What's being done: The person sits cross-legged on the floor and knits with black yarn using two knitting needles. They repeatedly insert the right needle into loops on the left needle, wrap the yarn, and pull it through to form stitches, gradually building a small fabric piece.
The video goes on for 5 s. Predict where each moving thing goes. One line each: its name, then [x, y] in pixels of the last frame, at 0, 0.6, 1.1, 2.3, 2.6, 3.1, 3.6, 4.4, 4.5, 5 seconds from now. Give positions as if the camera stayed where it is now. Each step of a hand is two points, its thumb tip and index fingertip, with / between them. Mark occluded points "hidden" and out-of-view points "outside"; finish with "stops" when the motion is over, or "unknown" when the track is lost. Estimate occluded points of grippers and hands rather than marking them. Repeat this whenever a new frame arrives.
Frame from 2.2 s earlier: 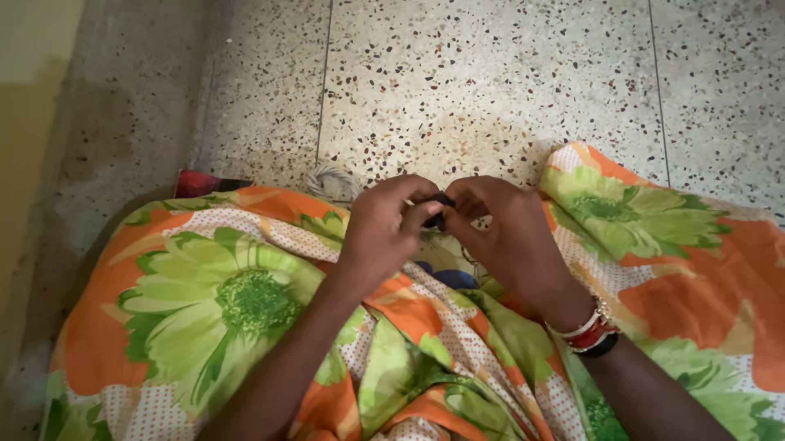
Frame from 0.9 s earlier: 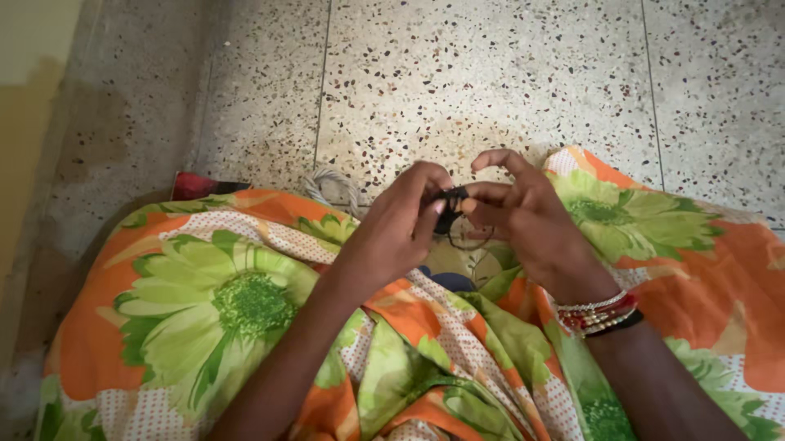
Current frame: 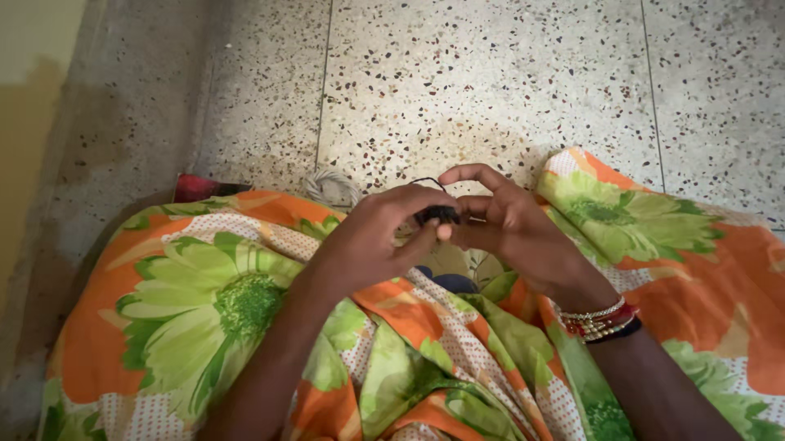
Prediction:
small black knitted yarn piece: [438, 216] [437, 222] [432, 214] [451, 218] [445, 211] [421, 211] [402, 194] [398, 197] [411, 211] [415, 217]
left hand: [441, 230]/[454, 209] [427, 210]/[429, 204] [418, 196]/[423, 197] [443, 196]/[435, 209] [434, 187]/[423, 200] [420, 181]/[405, 189] [396, 168]/[386, 178] [392, 175]/[386, 182] [402, 185]/[399, 191] [420, 198]/[411, 216]
right hand: [447, 236]/[441, 187] [448, 230]/[455, 191] [448, 220]/[451, 209] [471, 201]/[489, 230] [474, 195]/[475, 223] [478, 211]/[478, 226] [488, 196]/[505, 235] [632, 107]/[617, 135] [640, 106]/[623, 130] [652, 102]/[623, 129]

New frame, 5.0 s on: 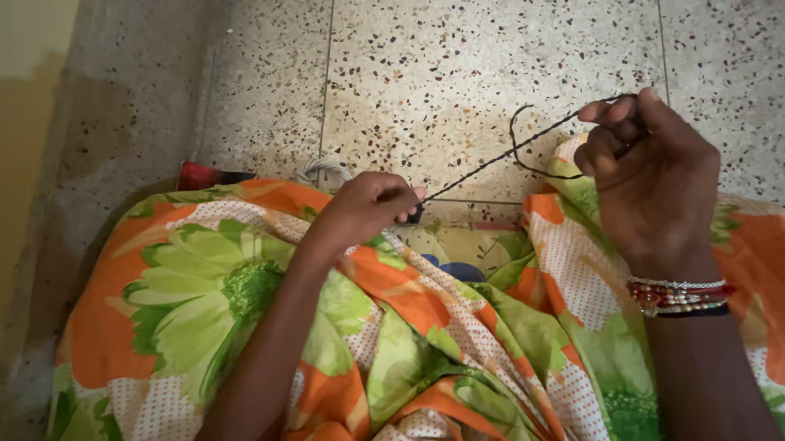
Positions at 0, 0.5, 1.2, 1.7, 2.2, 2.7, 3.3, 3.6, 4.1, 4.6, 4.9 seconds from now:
small black knitted yarn piece: [415, 213] [432, 197] [448, 202] [456, 203] [453, 186] [443, 188] [442, 201] [457, 206] [457, 217] [449, 220] [439, 211]
left hand: [420, 193]/[410, 212] [411, 177]/[414, 184] [429, 176]/[431, 195] [445, 200]/[442, 210] [446, 216]/[439, 212] [436, 201]/[432, 205] [439, 205]/[437, 215] [449, 203]/[454, 209] [450, 207]/[453, 210] [432, 190]/[440, 201] [427, 186]/[437, 193]
right hand: [655, 96]/[625, 123] [652, 112]/[635, 128] [714, 100]/[684, 127] [730, 107]/[713, 135] [744, 104]/[726, 136] [568, 152]/[570, 134] [470, 214]/[460, 203] [471, 196]/[467, 184] [474, 196]/[463, 188] [464, 195]/[452, 179] [457, 208]/[448, 185]

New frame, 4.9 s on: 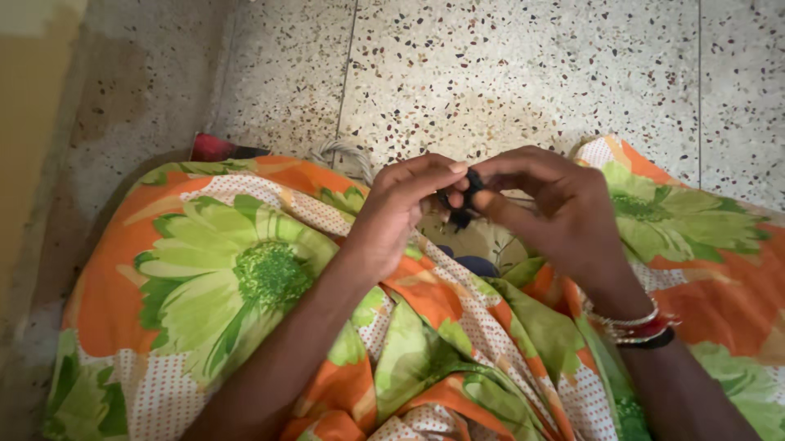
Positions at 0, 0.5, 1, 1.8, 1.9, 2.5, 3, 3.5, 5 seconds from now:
small black knitted yarn piece: [466, 198] [471, 191] [484, 185] [472, 180] [474, 179] [471, 178] [476, 177] [469, 182] [459, 182]
left hand: [455, 172]/[464, 180] [473, 190]/[469, 171] [463, 199]/[468, 168] [462, 174]/[467, 170] [463, 173]/[468, 167] [472, 180]/[475, 162] [476, 192]/[469, 188] [451, 194]/[454, 185] [451, 177]/[457, 189]
right hand: [487, 196]/[479, 172] [486, 198]/[487, 172] [490, 191]/[501, 151] [489, 190]/[474, 195] [492, 188]/[476, 193] [496, 187]/[489, 171] [485, 197]/[487, 177] [473, 201]/[478, 179] [475, 193]/[481, 167]

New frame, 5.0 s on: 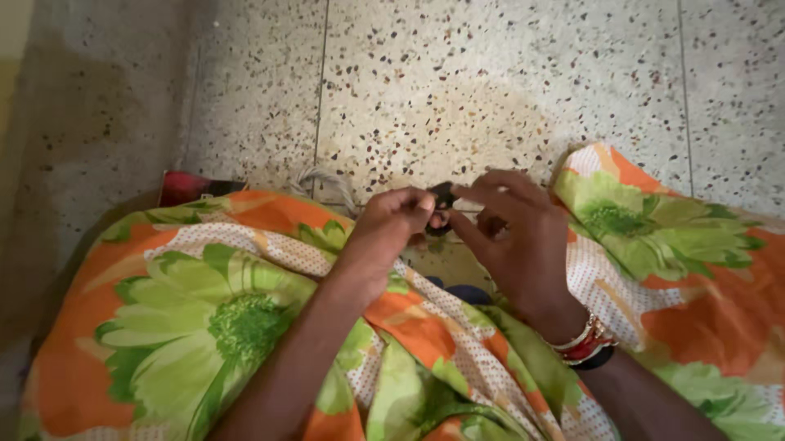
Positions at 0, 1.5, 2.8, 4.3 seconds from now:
small black knitted yarn piece: [440, 206] [433, 216] [418, 205] [467, 228]
left hand: [433, 200]/[440, 210] [428, 198]/[425, 206] [406, 184]/[406, 195] [463, 238]/[468, 231]
right hand: [456, 217]/[459, 192] [444, 222]/[447, 230] [542, 190]/[519, 220] [586, 135]/[556, 156]

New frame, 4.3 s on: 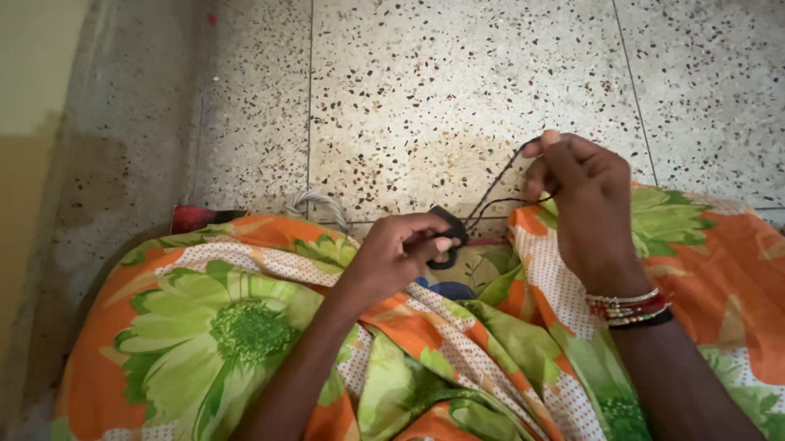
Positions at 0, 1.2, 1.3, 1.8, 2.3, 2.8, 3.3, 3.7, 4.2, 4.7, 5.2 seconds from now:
small black knitted yarn piece: [449, 235] [435, 244] [440, 244] [437, 246] [438, 237] [447, 240] [449, 239] [451, 240] [447, 236] [448, 236] [453, 243]
left hand: [448, 245]/[453, 239] [437, 225]/[444, 234] [440, 227]/[446, 238] [443, 226]/[446, 242] [432, 211]/[445, 236] [441, 218]/[460, 233] [439, 216]/[462, 234] [443, 219]/[464, 238] [435, 214]/[457, 234] [433, 211]/[456, 229] [440, 217]/[461, 237]
right hand: [548, 139]/[524, 161] [458, 222]/[450, 203] [459, 218]/[451, 210] [457, 209]/[455, 216] [460, 202]/[458, 198] [473, 203]/[467, 195] [470, 198]/[469, 194] [473, 195]/[471, 192] [478, 201]/[477, 197] [484, 208]/[475, 209] [484, 200]/[483, 197]

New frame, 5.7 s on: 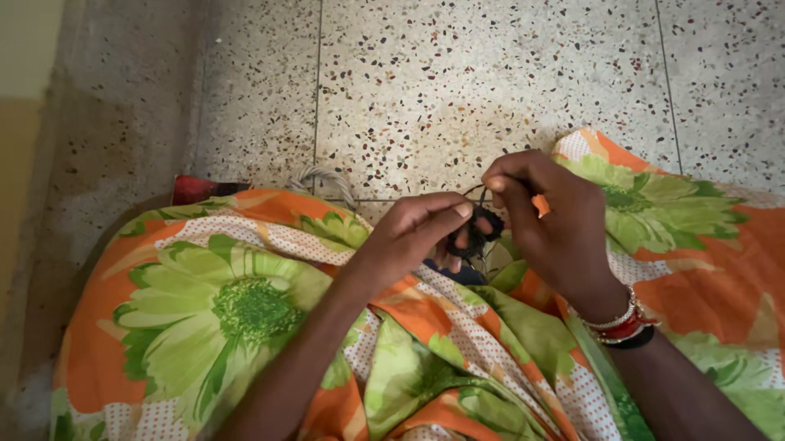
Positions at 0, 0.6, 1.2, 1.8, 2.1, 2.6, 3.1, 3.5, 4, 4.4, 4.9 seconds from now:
small black knitted yarn piece: [477, 233] [466, 231] [444, 212] [440, 211] [442, 211] [437, 207] [429, 203] [442, 204] [433, 214] stops
left hand: [465, 211]/[485, 228] [468, 223]/[478, 222] [431, 196]/[435, 184] [420, 201]/[437, 189] [438, 199]/[445, 191] [432, 197]/[433, 194] [424, 189]/[429, 189] [433, 199]/[438, 197] [440, 218]/[437, 195] [437, 204]/[436, 197] [421, 199]/[430, 195]
right hand: [497, 183]/[498, 178] [488, 188]/[485, 186] [463, 211]/[457, 200] [455, 211]/[459, 202] [462, 206]/[461, 200] [451, 205]/[458, 196] [447, 210]/[450, 203] [454, 204]/[453, 199] [457, 211]/[450, 218] [451, 211]/[454, 196] [447, 207]/[451, 190]

